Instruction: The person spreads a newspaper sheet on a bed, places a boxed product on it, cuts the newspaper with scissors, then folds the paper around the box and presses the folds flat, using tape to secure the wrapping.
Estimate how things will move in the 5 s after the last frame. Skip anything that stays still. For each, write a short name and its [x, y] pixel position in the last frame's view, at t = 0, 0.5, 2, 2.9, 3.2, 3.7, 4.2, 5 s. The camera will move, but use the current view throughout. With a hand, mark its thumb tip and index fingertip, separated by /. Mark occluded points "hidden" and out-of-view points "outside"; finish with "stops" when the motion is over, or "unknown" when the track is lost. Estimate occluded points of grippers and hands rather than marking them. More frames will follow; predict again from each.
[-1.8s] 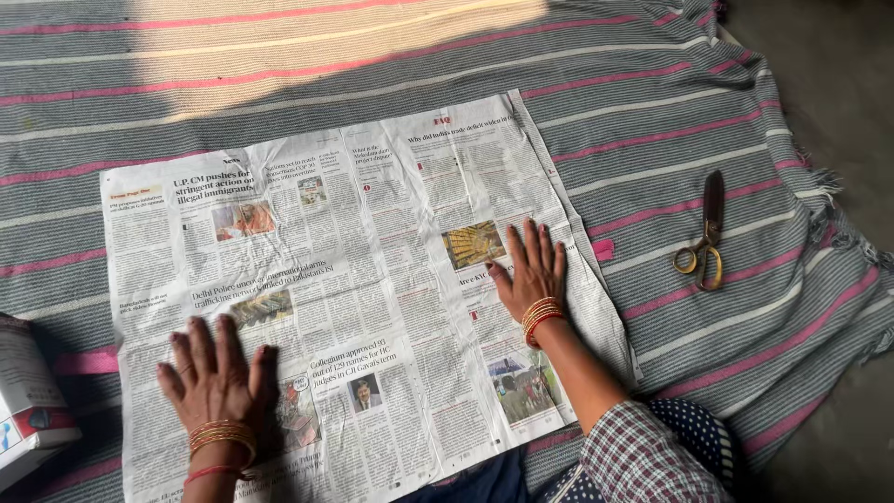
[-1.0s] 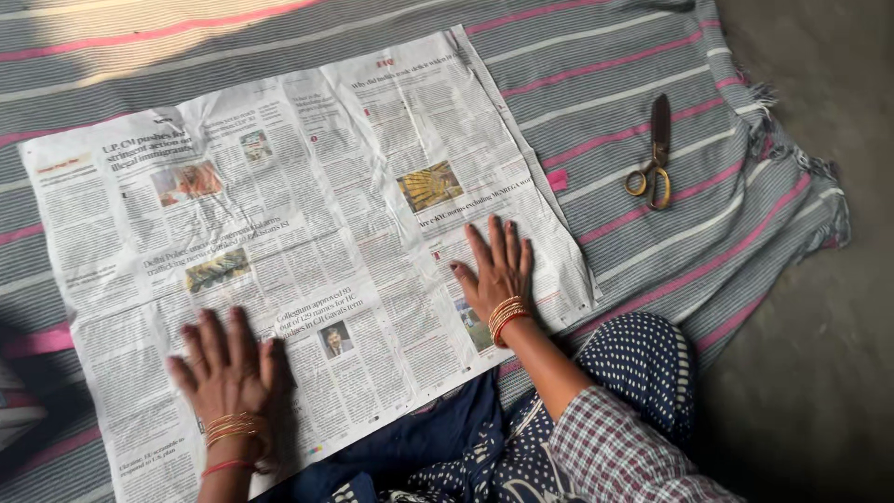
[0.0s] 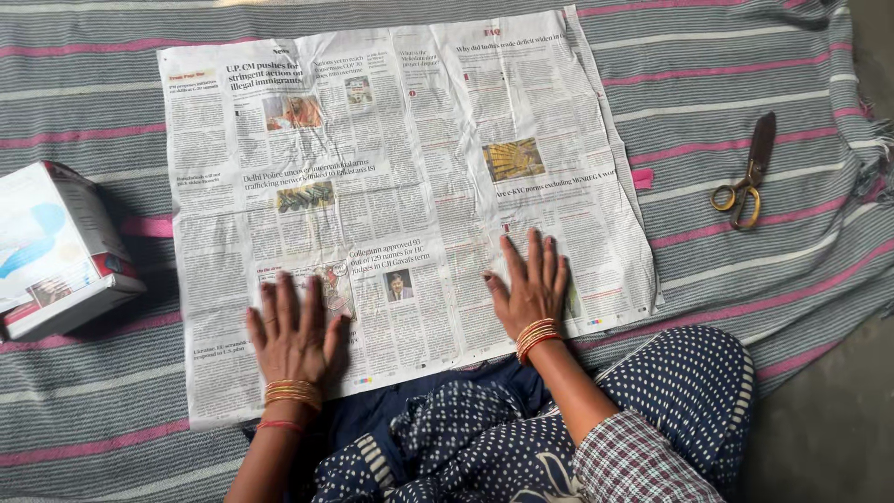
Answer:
left hand: [340, 318]/[311, 277] [346, 303]/[311, 262] [411, 250]/[380, 201] [400, 260]/[354, 202] [316, 237]/[269, 204] [446, 234]/[420, 179] [416, 226]/[401, 177] [410, 230]/[396, 182]
right hand: [488, 277]/[505, 234] [458, 280]/[476, 235] [498, 250]/[524, 211] [478, 214]/[504, 173] [479, 216]/[506, 175] [478, 219]/[505, 177] [475, 218]/[498, 179] [490, 158]/[525, 119]

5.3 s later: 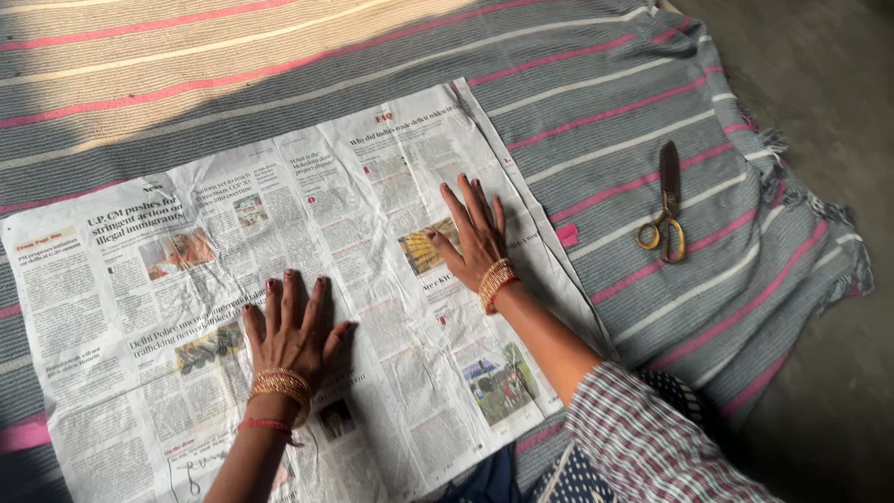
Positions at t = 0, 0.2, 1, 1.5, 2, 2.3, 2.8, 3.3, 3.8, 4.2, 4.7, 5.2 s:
white and red hair dryer box: outside outside outside outside outside outside [147, 384] [325, 360] [367, 322] [362, 316] [364, 309] [363, 302]
left hand: [345, 323]/[320, 276] [356, 338]/[338, 278] [192, 435]/[112, 382] outside outside outside [151, 489]/[15, 498] [270, 397]/[234, 359] [318, 398]/[279, 315] [345, 372]/[271, 322] [343, 379]/[275, 333] [341, 372]/[277, 324]
right hand: [434, 235]/[446, 185] [494, 282]/[498, 249] [415, 353]/[405, 328] [110, 499]/[101, 439] outside/[33, 421] [13, 470]/[53, 389] [235, 350]/[240, 310] [400, 338]/[390, 287] [454, 330]/[436, 288] [435, 356]/[440, 287] [428, 336]/[434, 279] [430, 327]/[435, 275]

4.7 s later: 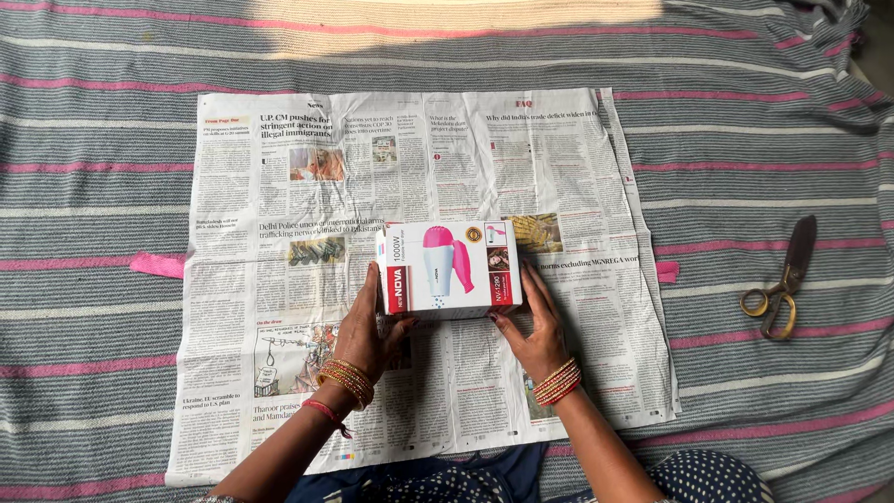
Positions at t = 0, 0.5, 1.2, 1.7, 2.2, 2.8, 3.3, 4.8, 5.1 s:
left hand: [408, 324]/[368, 261] [409, 317]/[372, 253] [401, 313]/[377, 255] [402, 312]/[384, 259] [406, 313]/[390, 259] [407, 305]/[389, 265] [414, 320]/[367, 264] [414, 319]/[382, 259] [443, 384]/[452, 351]
right hand: [496, 316]/[522, 265] [500, 310]/[521, 263] [498, 306]/[522, 263] [499, 307]/[523, 267] [497, 307]/[524, 267] [493, 307]/[520, 269] [487, 307]/[527, 255] [507, 295]/[542, 251] [588, 292]/[599, 267]

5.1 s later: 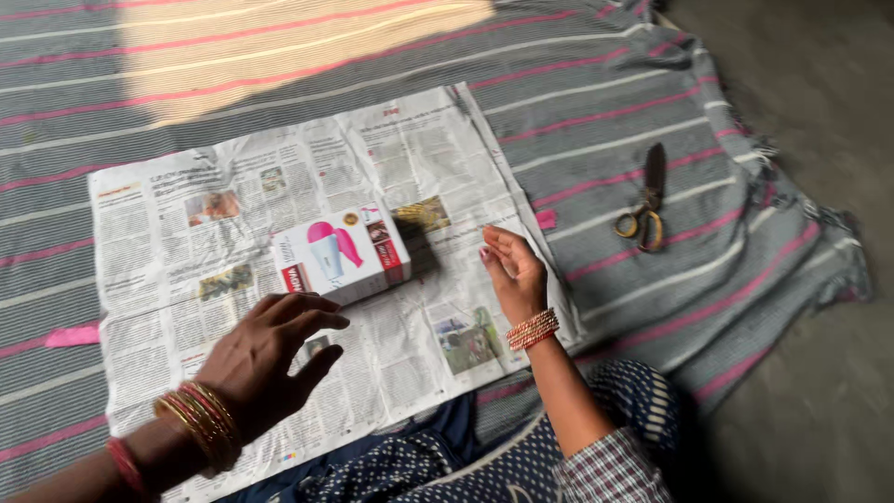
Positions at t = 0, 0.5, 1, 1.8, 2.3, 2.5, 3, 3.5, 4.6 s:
large brass-handled scissors: [648, 205] [648, 205] [648, 205] [649, 200] [661, 255] [644, 311] [637, 361] [583, 296] [594, 338]
left hand: [340, 352]/[343, 323] [515, 356]/[531, 317] [554, 342]/[550, 283] [556, 351]/[548, 294] [558, 348]/[548, 292] [560, 363]/[543, 303] [567, 360]/[547, 303] [570, 364]/[548, 305] [559, 362]/[534, 301]
right hand: [481, 253]/[487, 229] [563, 291]/[561, 281] [550, 293]/[555, 292] [623, 221]/[643, 213] [649, 266]/[642, 279] [658, 352]/[653, 371] [664, 399]/[659, 415] [593, 331]/[595, 345] [597, 376]/[604, 393]

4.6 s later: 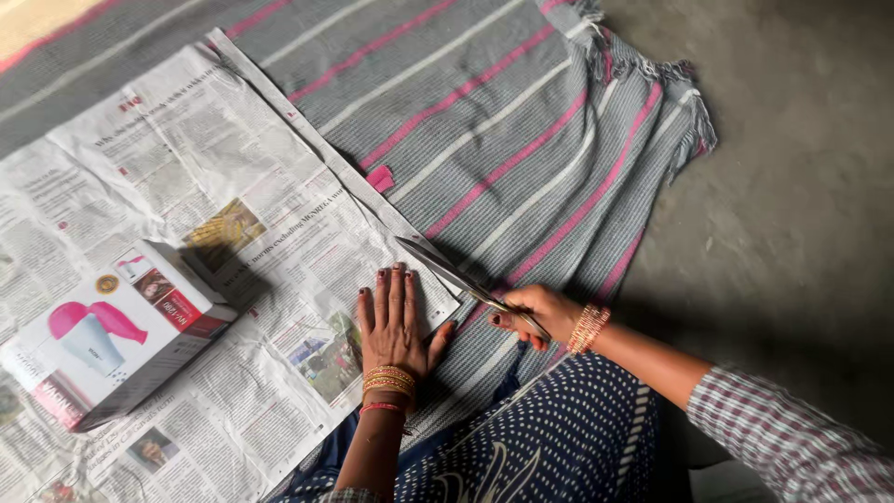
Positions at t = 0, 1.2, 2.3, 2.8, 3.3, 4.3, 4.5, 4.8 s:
large brass-handled scissors: [472, 291] [522, 340] [464, 295] [438, 271] [423, 257] [395, 232] [393, 228] [385, 223]
right hand: [493, 320]/[507, 330] [536, 347]/[571, 373] [481, 311]/[505, 338] [450, 286]/[471, 311] [438, 276]/[458, 299] [410, 254]/[428, 274] [405, 250]/[423, 269] [401, 246]/[419, 264]

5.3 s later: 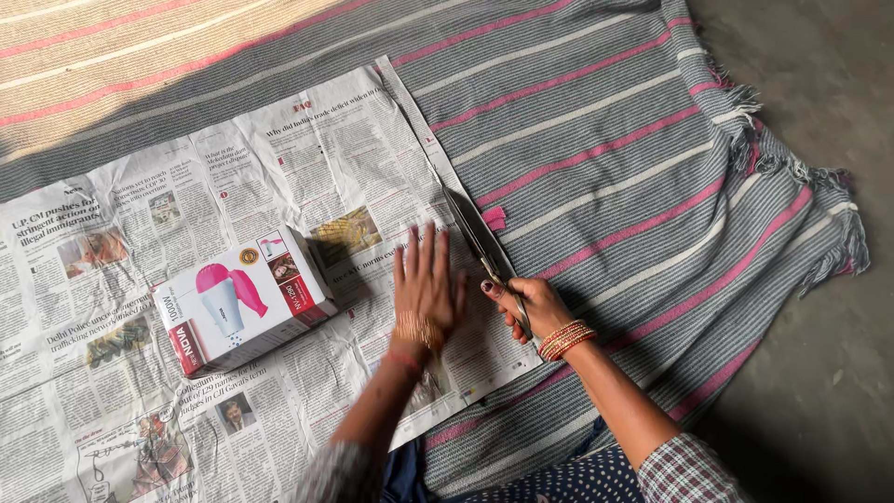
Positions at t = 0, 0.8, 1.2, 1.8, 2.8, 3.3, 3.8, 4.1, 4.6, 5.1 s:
large brass-handled scissors: [485, 257] [491, 257] [481, 247] [472, 226] [450, 185] [440, 171] [426, 146] [425, 140] [419, 128] [419, 111]
left hand: [463, 274]/[439, 230] [459, 243]/[438, 200] [459, 245]/[438, 201] [461, 249]/[440, 201] stops
right hand: [489, 285]/[505, 313] [491, 283]/[507, 309] [483, 273]/[497, 296] [471, 245]/[490, 273] [447, 201]/[465, 230] [438, 184]/[458, 215] [421, 164]/[441, 192] [416, 154]/[437, 184] [408, 145]/[430, 173] [415, 130]/[432, 159]

